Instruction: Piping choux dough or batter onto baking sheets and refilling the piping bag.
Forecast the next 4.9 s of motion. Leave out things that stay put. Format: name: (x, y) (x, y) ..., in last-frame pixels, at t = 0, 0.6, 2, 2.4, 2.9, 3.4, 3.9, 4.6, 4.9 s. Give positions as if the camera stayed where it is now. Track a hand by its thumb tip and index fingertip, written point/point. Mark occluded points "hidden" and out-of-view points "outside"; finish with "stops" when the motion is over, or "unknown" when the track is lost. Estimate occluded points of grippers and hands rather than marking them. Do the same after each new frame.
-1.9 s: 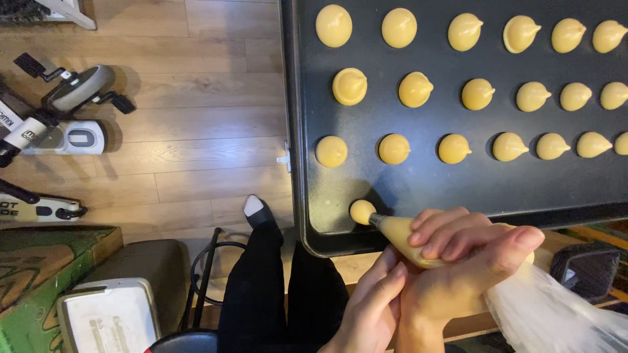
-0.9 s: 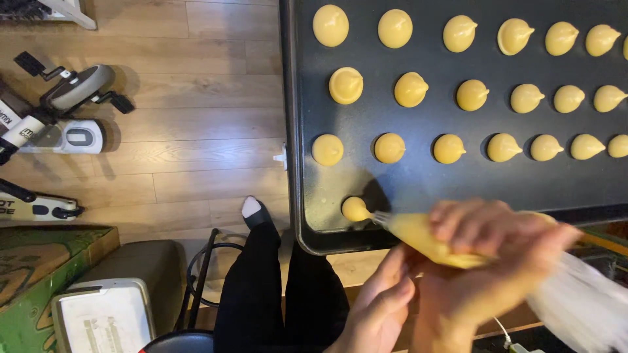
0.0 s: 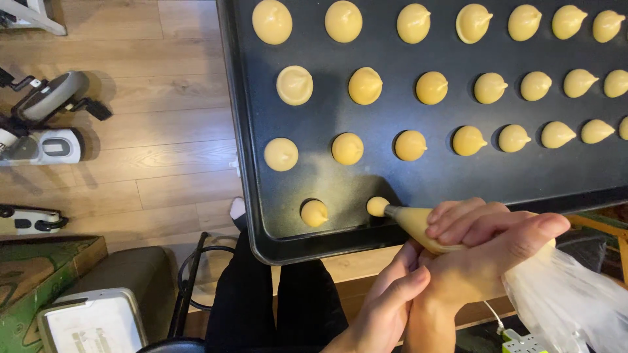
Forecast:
clear plastic piping bag: (502, 255) (506, 242) (555, 249) (552, 246) (559, 227) (618, 239) (598, 235) (611, 216) (604, 222)
left hand: (419, 273)/(437, 230) (414, 274)/(428, 222) (464, 271)/(470, 229) (463, 270)/(466, 225) (468, 268)/(472, 223) (514, 271)/(511, 225) (504, 267)/(499, 224) (500, 265)/(492, 217) (501, 268)/(493, 221)
right hand: (560, 243)/(478, 248) (583, 214)/(494, 237) (625, 233)/(525, 243) (615, 220)/(525, 234) (624, 201)/(533, 211) outside/(595, 223) outside/(561, 221) outside/(580, 203) outside/(584, 184)

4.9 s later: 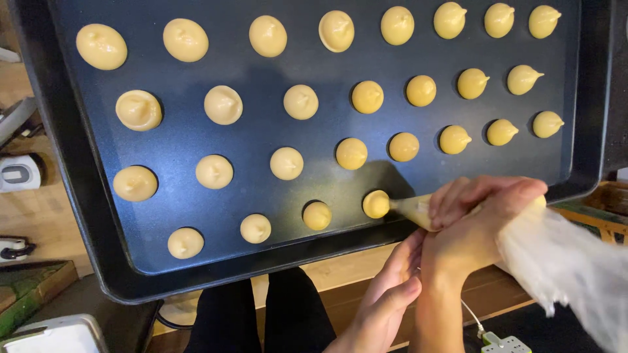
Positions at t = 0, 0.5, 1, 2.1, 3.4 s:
clear plastic piping bag: (505, 233) (591, 237) (547, 224) (569, 196) hidden
left hand: (412, 285)/(426, 230) (461, 281)/(469, 229) (460, 269)/(455, 219) (431, 296)/(435, 247) unknown
right hand: (563, 194)/(491, 192) outside/(568, 201) (579, 184)/(520, 195) (603, 158)/(533, 167) unknown

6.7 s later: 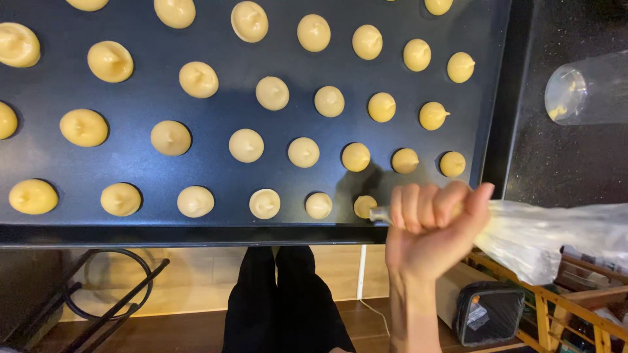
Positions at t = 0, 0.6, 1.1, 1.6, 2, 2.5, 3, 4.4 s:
clear plastic piping bag: (491, 226) (478, 239) outside hidden outside outside outside outside
tall clear plastic cup: (594, 90) (594, 90) (594, 90) outside outside outside stops
right hand: (495, 188)/(443, 229) (451, 196)/(425, 224) outside outside outside outside outside outside

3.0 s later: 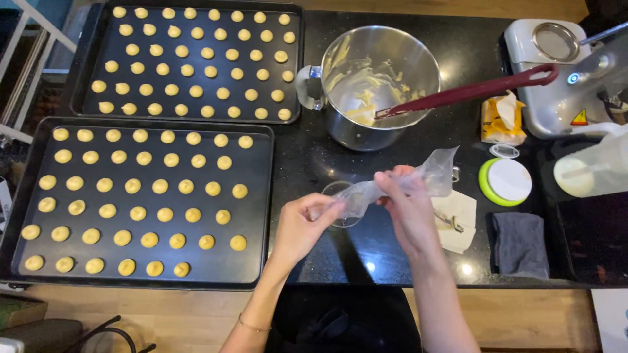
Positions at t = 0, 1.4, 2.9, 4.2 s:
clear plastic piping bag: (378, 191) (332, 208) (340, 212) (340, 212)
steel mixing bowl: (378, 86) (378, 86) (384, 49) hidden
maroon-handled spatula: (456, 95) (456, 95) outside outside
left hand: (337, 205)/(340, 204) (289, 196)/(298, 196) (309, 17)/outside unknown
right hand: (383, 179)/(390, 174) (380, 184)/(371, 192) (579, 32)/outside unknown

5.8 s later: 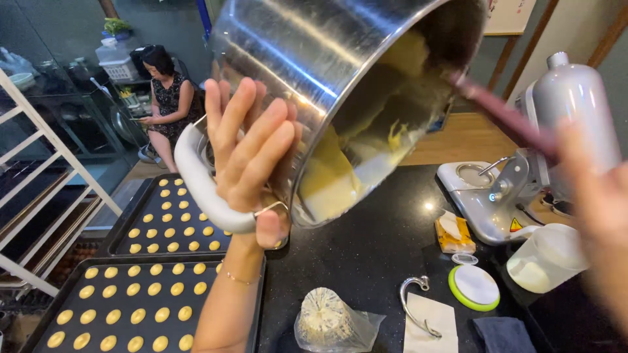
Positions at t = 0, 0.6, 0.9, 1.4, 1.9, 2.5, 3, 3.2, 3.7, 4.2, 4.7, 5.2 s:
clear plastic piping bag: (332, 322) (332, 322) (332, 322) (332, 322) (332, 322) (332, 322) (332, 322) (332, 322) (332, 322) (343, 308) (331, 301) (295, 299)
tall clear plastic cup: (326, 322) (326, 322) (326, 322) (326, 322) (326, 322) (326, 322) (326, 322) (326, 322) (326, 322) (336, 309) (323, 298) (284, 297)
steel mixing bowl: (348, 103) (345, 118) (308, 120) (300, 116) (341, 129) (341, 158) (322, 220) stops
maroon-handled spatula: (496, 110) (424, 180) (452, 181) (424, 128) (389, 248) (367, 290) (405, 287) (408, 283) (400, 306) (387, 305) (387, 290) (403, 297)
left hand: (263, 215)/(290, 126) (222, 209)/(239, 137) (264, 248)/(236, 169) (237, 221)/(221, 139) (244, 210)/(286, 144) (263, 188)/(282, 149) (275, 226)/(284, 212) (275, 228)/(284, 213) (281, 288)/(284, 281) (351, 325)/(325, 293) (344, 309)/(305, 284) (308, 311)/(272, 290)
right hand: (578, 173)/(576, 125) (537, 218)/(518, 180) (554, 228)/(553, 218) (538, 185)/(521, 135) (453, 314)/(434, 266) outside/(418, 332) outside/(439, 348) outside outside outside (469, 336)/(462, 313) (500, 314)/(493, 307)

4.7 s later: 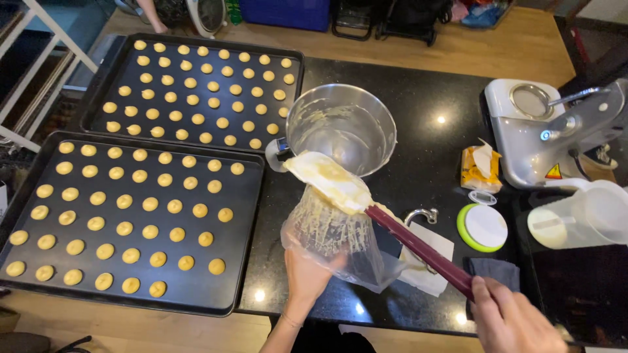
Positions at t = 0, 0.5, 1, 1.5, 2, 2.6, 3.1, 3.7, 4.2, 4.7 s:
clear plastic piping bag: (332, 235) (292, 226) (276, 232) (291, 225) (311, 245) (251, 225) (268, 233) (351, 244) (351, 236) (351, 236)
tall clear plastic cup: (322, 230) (280, 221) (269, 223) (281, 217) (299, 238) (242, 217) (260, 225) (346, 242) (348, 234) (348, 234)
steel mixing bowl: (341, 132) (341, 132) (341, 132) (341, 132) (341, 132) (341, 132) (341, 132) (341, 132) (341, 124) (360, 106)
maroon-handled spatula: (397, 230) (412, 239) (359, 207) (410, 256) (354, 234) (425, 239) (383, 252) (491, 180) (433, 174) (412, 128)
left hand: (345, 247)/(304, 212) (302, 242)/(264, 208) (277, 255)/(272, 226) (300, 245)/(264, 211) (327, 258)/(298, 224) (271, 245)/(236, 218) (282, 247)/(240, 224) (348, 253)/(334, 221) (277, 156)/(285, 148) (307, 106)/(317, 89)
right hand: (479, 298)/(482, 277) (526, 287)/(522, 279) (414, 276)/(417, 251) (515, 295)/(505, 271) (421, 278)/(409, 280) (528, 309)/(513, 287) (480, 311)/(465, 286) (566, 253)/(566, 262) (490, 202)/(487, 188) (467, 161)/(443, 131)

